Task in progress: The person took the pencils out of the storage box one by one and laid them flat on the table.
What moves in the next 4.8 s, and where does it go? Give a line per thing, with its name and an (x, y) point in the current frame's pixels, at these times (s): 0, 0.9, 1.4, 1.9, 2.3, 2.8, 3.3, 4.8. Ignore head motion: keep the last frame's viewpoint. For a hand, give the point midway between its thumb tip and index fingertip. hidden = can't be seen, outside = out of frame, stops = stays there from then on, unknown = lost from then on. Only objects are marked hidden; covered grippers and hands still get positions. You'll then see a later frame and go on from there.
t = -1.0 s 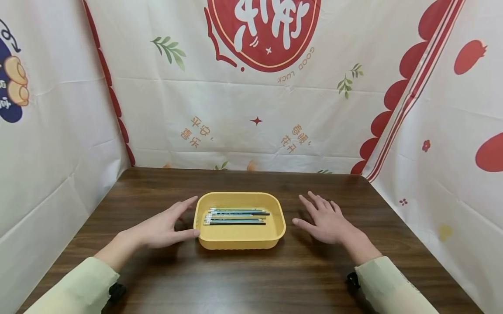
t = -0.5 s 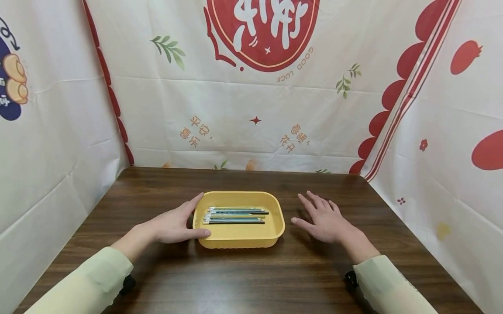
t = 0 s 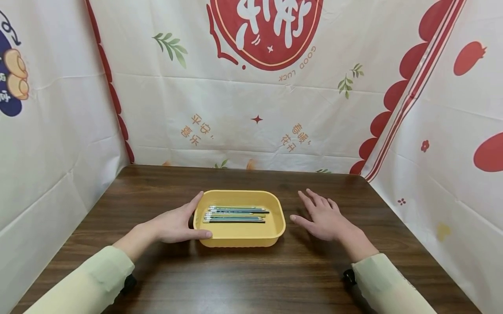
left hand: (215, 210) (215, 215) stops
right hand: (303, 203) (285, 185) (273, 182) (258, 194) (248, 207) (249, 217) (249, 223) (251, 221)

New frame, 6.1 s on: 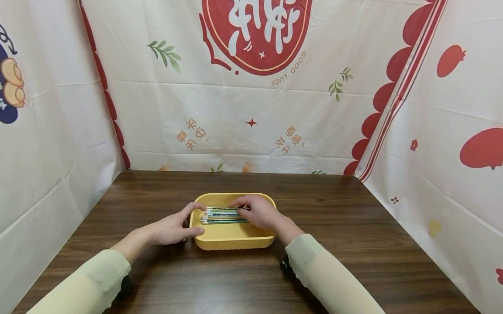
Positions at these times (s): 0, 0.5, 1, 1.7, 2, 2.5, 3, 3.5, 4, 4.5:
black pencil: (233, 208) (237, 202) (255, 195) (275, 197) (283, 196) (294, 192) (300, 193) stops
right hand: (241, 209) (245, 203) (264, 196) (284, 199) (292, 198) (303, 192) stops

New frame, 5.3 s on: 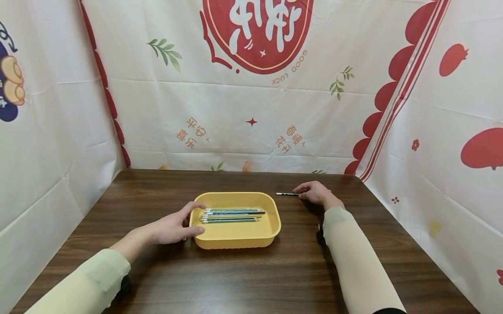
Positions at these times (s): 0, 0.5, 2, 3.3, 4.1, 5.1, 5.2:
right hand: (305, 194) (306, 185) (259, 191) (237, 209) (239, 223) stops

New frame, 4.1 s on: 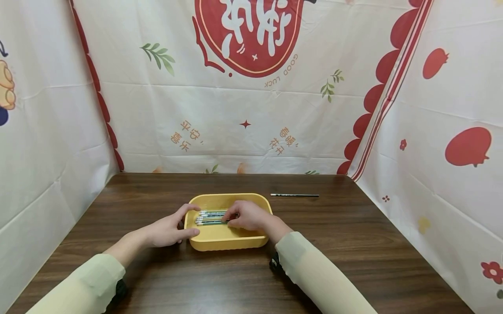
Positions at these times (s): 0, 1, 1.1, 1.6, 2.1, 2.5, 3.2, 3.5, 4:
teal pencil: (224, 223) (224, 226) (224, 226) (224, 220) (223, 217) (228, 208) (263, 193) (277, 192) (291, 200)
right hand: (234, 224) (234, 225) (234, 226) (229, 222) (228, 220) (234, 209) (272, 194) (285, 193) (299, 200)

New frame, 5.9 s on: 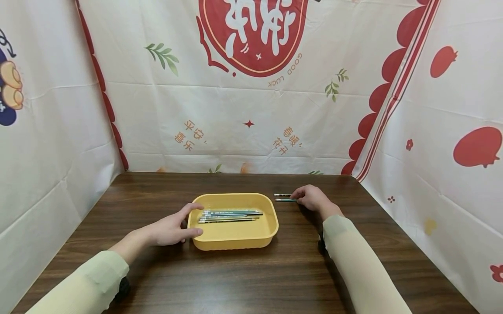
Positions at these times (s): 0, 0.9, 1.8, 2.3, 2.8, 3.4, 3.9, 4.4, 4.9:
right hand: (303, 200) (303, 200) (292, 188) (274, 193) (260, 202) (244, 211) (238, 214) (238, 217) (238, 222)

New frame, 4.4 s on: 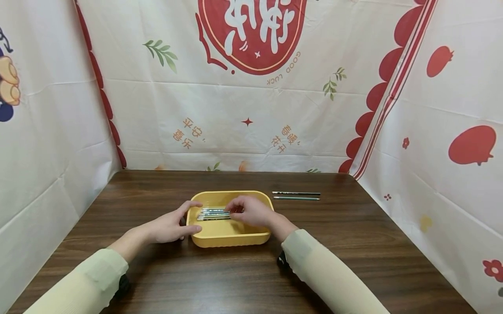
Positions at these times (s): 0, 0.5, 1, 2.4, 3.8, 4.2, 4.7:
black pencil: (227, 219) (227, 219) (228, 222) (232, 221) (248, 200) (266, 195) (282, 193)
right hand: (236, 215) (236, 219) (236, 222) (236, 222) (253, 201) (273, 195) (291, 193)

